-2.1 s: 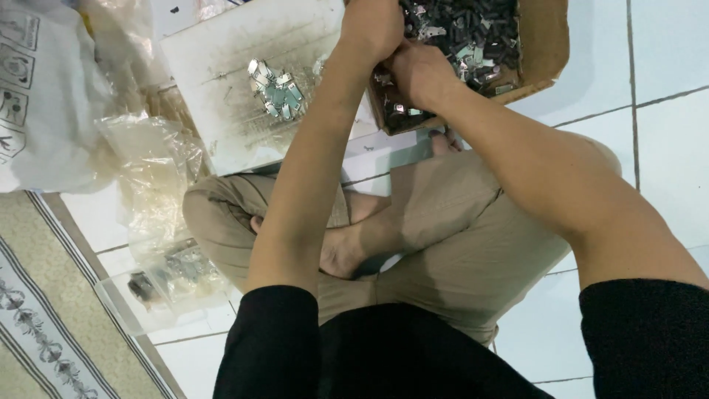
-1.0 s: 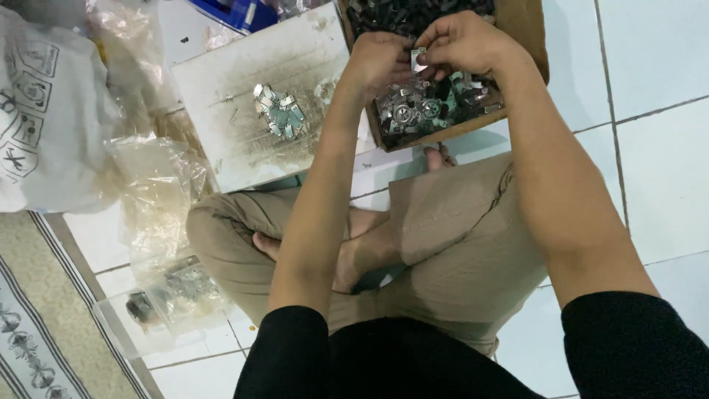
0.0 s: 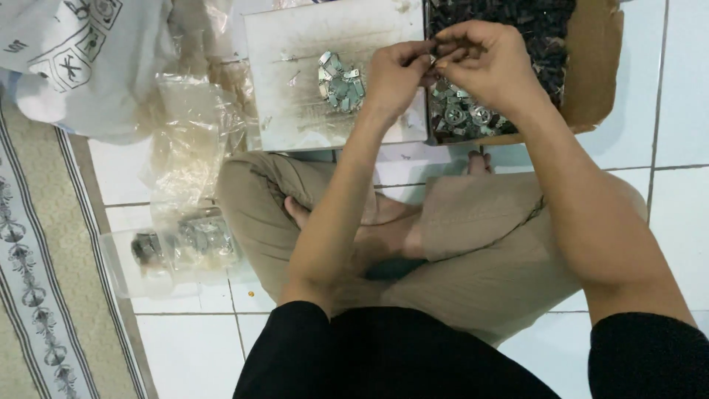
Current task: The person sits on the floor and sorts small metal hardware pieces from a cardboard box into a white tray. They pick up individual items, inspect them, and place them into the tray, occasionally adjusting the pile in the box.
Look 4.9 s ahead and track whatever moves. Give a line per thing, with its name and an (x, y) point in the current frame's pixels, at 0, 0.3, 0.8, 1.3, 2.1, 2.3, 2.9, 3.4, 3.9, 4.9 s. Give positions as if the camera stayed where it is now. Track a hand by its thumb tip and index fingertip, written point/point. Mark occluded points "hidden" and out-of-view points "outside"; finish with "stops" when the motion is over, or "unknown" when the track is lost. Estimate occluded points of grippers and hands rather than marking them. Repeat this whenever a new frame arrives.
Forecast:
small silver metal plate: (432, 60) (331, 64) hidden hidden hidden hidden hidden hidden hidden hidden
small silver metal plate: hidden hidden hidden hidden hidden hidden (491, 57) (480, 52) (445, 65) (345, 69)
left hand: (430, 57)/(436, 45) (325, 67)/(335, 54) (375, 114)/(316, 37) (371, 86)/(366, 61) (429, 69)/(432, 63) (443, 66)/(447, 59) (462, 67)/(469, 56) (476, 65)/(482, 63) (424, 67)/(430, 52) (355, 93)/(307, 55)
right hand: (438, 64)/(439, 40) (462, 56)/(463, 40) (482, 58)/(493, 43) (451, 101)/(455, 72) (463, 92)/(449, 82) (456, 85)/(451, 85) (489, 65)/(489, 52) (485, 60)/(482, 44) (454, 60)/(448, 51) (345, 68)/(337, 53)

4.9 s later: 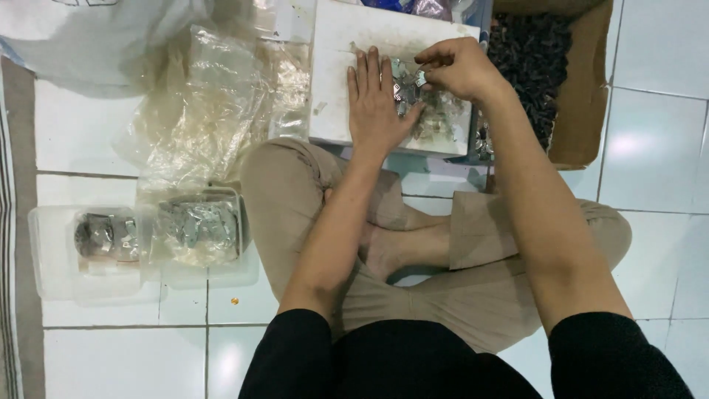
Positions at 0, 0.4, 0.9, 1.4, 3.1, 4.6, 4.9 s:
left hand: (423, 102)/(386, 56) (404, 122)/(362, 61) (405, 99)/(366, 55) (503, 130)/(515, 124) (495, 83)/(508, 82) (514, 102)/(517, 103) (519, 110)/(523, 106)
right hand: (423, 76)/(416, 62) (437, 86)/(434, 53) (455, 83)/(452, 62) (500, 141)/(501, 133) (513, 134)/(511, 127) (513, 113)/(512, 109) (523, 107)/(518, 108)

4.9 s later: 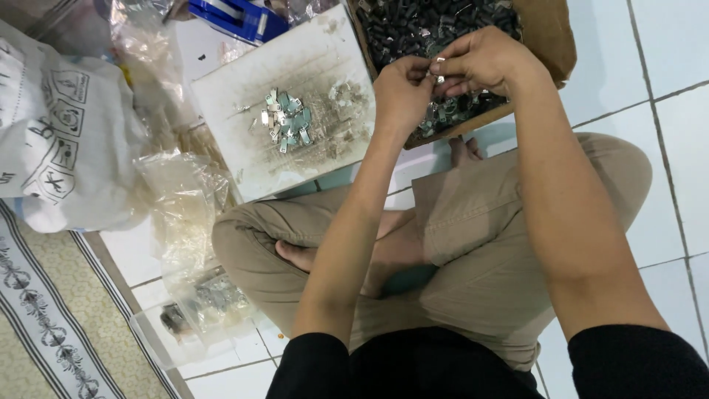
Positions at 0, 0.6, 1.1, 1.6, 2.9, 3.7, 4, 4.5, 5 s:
small silver metal plate: (439, 70) (430, 75) (428, 76) (395, 83) hidden hidden hidden hidden hidden
small clear plastic bag: hidden hidden hidden hidden hidden hidden (237, 184) (198, 199) (279, 162)
left hand: (431, 76)/(436, 67) (419, 81)/(428, 67) (425, 83)/(435, 67) (385, 90)/(390, 68) (280, 134)/(253, 114) (235, 192)/(241, 189) (254, 193)/(241, 199) (202, 205)/(204, 204) (256, 176)/(257, 184)
right hand: (432, 72)/(434, 71) (432, 68)/(443, 82) (427, 80)/(431, 83) (401, 72)/(401, 81) (276, 147)/(268, 103) (290, 143)/(276, 102) (291, 145)/(281, 102) (294, 136)/(296, 86) (305, 159)/(297, 142)

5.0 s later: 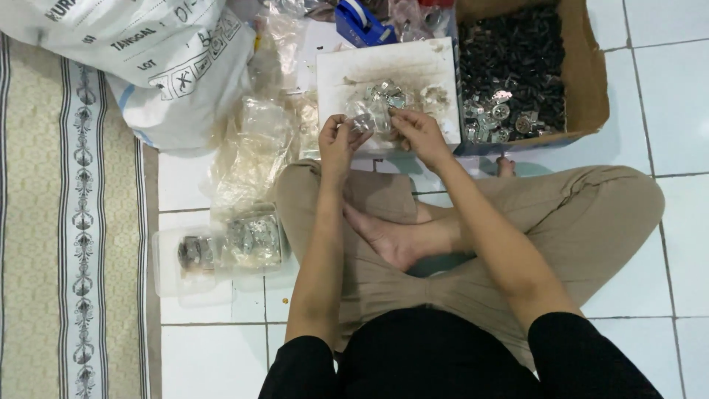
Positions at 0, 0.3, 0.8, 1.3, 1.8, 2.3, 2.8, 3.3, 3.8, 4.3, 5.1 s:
small clear plastic bag: (371, 117) (380, 117) (370, 137) (374, 134) (378, 131) (371, 128) (380, 133) (374, 130) (347, 110) (350, 107) (357, 109)
left hand: (350, 122)/(348, 127) (354, 131)/(346, 125) (366, 133)/(366, 130) (369, 130)/(370, 126) (371, 126)/(367, 131) (373, 137)/(369, 135) (389, 148)/(378, 116) (390, 139)/(379, 112) (359, 111)/(348, 92) (362, 111)/(351, 91) (369, 113)/(354, 92)
right hand: (392, 121)/(387, 111) (384, 131)/(383, 124) (377, 139)/(369, 127) (374, 140)/(373, 124) (384, 129)/(383, 124) (379, 126)/(377, 116) (392, 130)/(389, 126) (387, 121)/(386, 119) (381, 123)/(376, 72) (386, 107)/(375, 89) (375, 92)/(374, 85)

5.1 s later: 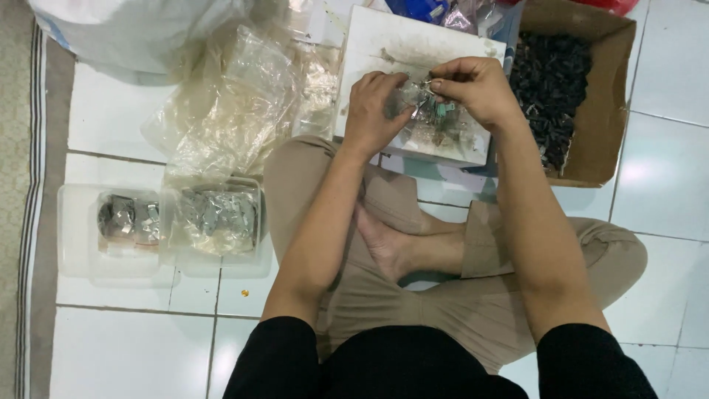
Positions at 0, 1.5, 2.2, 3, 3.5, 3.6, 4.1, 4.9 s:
pile of small silver metal plates: (435, 107) hidden (426, 97) (435, 108) (431, 103) (430, 103) (424, 98) (431, 94)
small clear plastic bag: (403, 99) (398, 91) (402, 98) (409, 93) (402, 95) (403, 94) (392, 87) (401, 93)
left hand: (415, 108)/(407, 77) (412, 101)/(404, 72) (415, 103)/(408, 75) (417, 106)/(410, 76) (413, 104)/(407, 72) (415, 104)/(408, 73) (411, 90)/(398, 61) (414, 98)/(406, 71)
right hand: (431, 86)/(432, 77) (411, 106)/(406, 75) (430, 104)/(422, 83) (434, 73)/(432, 64) (418, 79)/(411, 67) (420, 77)/(414, 63) (442, 80)/(442, 61) (424, 107)/(428, 71)

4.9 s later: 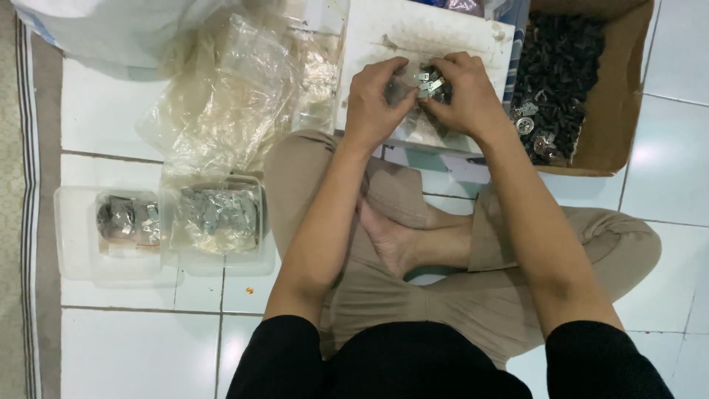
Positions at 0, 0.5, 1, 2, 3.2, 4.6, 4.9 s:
pile of small silver metal plates: (433, 85) (432, 87) (441, 96) (441, 96) (433, 88) (419, 79) (438, 84)
left hand: (415, 91)/(407, 62) (412, 106)/(409, 58) (419, 98)/(411, 56) (420, 88)/(408, 45) (418, 94)/(410, 54) (410, 82)/(398, 43) (413, 85)/(401, 46)
right hand: (426, 99)/(430, 60) (434, 88)/(429, 68) (433, 67)/(441, 56) (448, 113)/(477, 70) (449, 82)/(439, 71) (422, 73)/(420, 65) (432, 101)/(447, 52)

